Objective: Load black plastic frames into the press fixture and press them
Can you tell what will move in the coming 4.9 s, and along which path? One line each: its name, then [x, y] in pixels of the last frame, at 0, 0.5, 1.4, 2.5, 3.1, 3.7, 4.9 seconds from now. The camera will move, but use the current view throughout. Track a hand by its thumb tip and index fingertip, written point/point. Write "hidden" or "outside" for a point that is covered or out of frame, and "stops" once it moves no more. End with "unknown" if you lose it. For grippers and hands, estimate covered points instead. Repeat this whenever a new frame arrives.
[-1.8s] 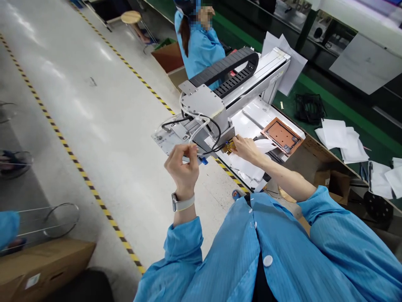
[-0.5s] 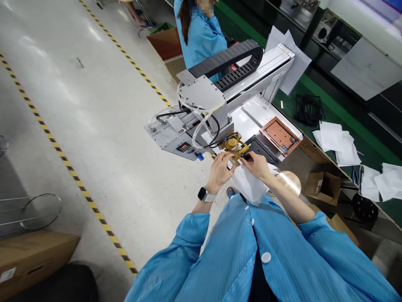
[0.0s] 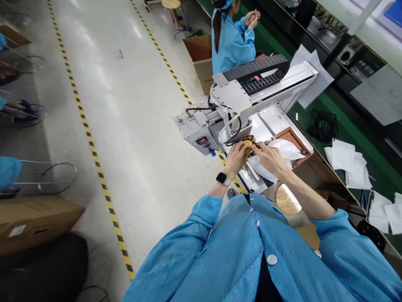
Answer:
crumpled white wiping sheet: [276, 159] [278, 156] [278, 153] [276, 150] [276, 150] [276, 147] [275, 146]
left hand: [248, 152]/[249, 145] [247, 151]/[249, 145] [247, 151]/[249, 144] [249, 141]/[247, 135] [247, 142]/[248, 135] [245, 142]/[244, 130] [248, 143]/[244, 132]
right hand: [260, 152]/[251, 147] [255, 150]/[254, 148] [257, 152]/[255, 148] [245, 134]/[254, 134] [247, 136]/[253, 135] [247, 139]/[251, 133] [247, 138]/[255, 137]

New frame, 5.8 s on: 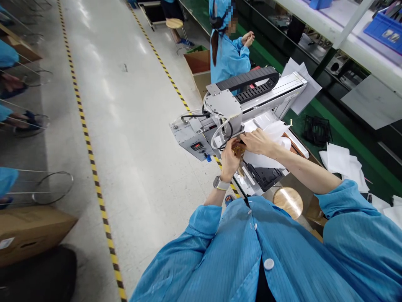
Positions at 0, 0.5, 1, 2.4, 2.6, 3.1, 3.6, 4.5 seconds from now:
crumpled white wiping sheet: [266, 149] [265, 151] [266, 150] [260, 153] [263, 142] [263, 136] [266, 159] [280, 217]
left hand: [240, 148]/[237, 138] [241, 148]/[236, 136] [238, 146]/[236, 136] [233, 151]/[236, 148] [233, 151]/[236, 147] [233, 151]/[236, 147] [241, 149]/[237, 142] [238, 148]/[237, 147]
right hand: [240, 142]/[243, 141] [240, 143]/[242, 141] [247, 142]/[242, 139] [239, 146]/[238, 139] [242, 144]/[241, 143] [243, 143]/[241, 143] [247, 137]/[252, 140] [286, 200]/[284, 205]

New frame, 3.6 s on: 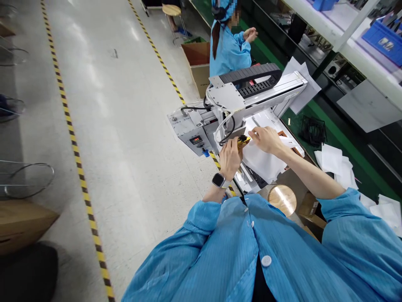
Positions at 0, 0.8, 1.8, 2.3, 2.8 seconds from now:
crumpled white wiping sheet: [266, 156] [276, 214] [278, 219] stops
left hand: [242, 145]/[238, 138] [239, 144]/[238, 144] [242, 143]/[233, 138] [240, 144]/[238, 145] [242, 142]/[233, 146]
right hand: [249, 133]/[253, 136] [282, 197]/[279, 202] [284, 204]/[282, 209] stops

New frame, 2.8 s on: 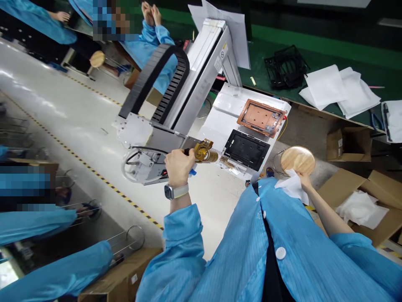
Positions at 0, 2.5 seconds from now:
crumpled white wiping sheet: [293, 187] [366, 142]
left hand: [193, 150]/[190, 158] [351, 149]/[327, 139]
right hand: [291, 171]/[293, 174] [395, 130]/[372, 137]

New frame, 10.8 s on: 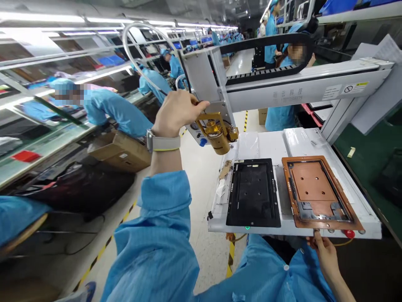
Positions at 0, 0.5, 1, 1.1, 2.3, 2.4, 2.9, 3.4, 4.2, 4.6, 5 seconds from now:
right hand: [314, 233]/[312, 238] [315, 231]/[312, 238] [330, 231]/[321, 245] [330, 231]/[324, 246] unknown

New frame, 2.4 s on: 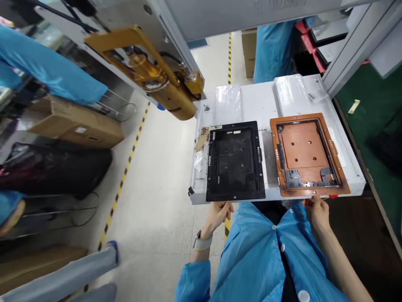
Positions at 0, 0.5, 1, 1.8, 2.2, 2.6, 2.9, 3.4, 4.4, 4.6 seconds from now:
black plastic frame: hidden hidden hidden outside outside outside outside outside [391, 225] [374, 218]
right hand: [315, 193]/[306, 202] [314, 194]/[307, 202] [315, 193]/[308, 204] [312, 194]/[299, 205] [313, 194]/[297, 203] [366, 220]/[379, 215] [401, 264]/[400, 244] outside outside outside

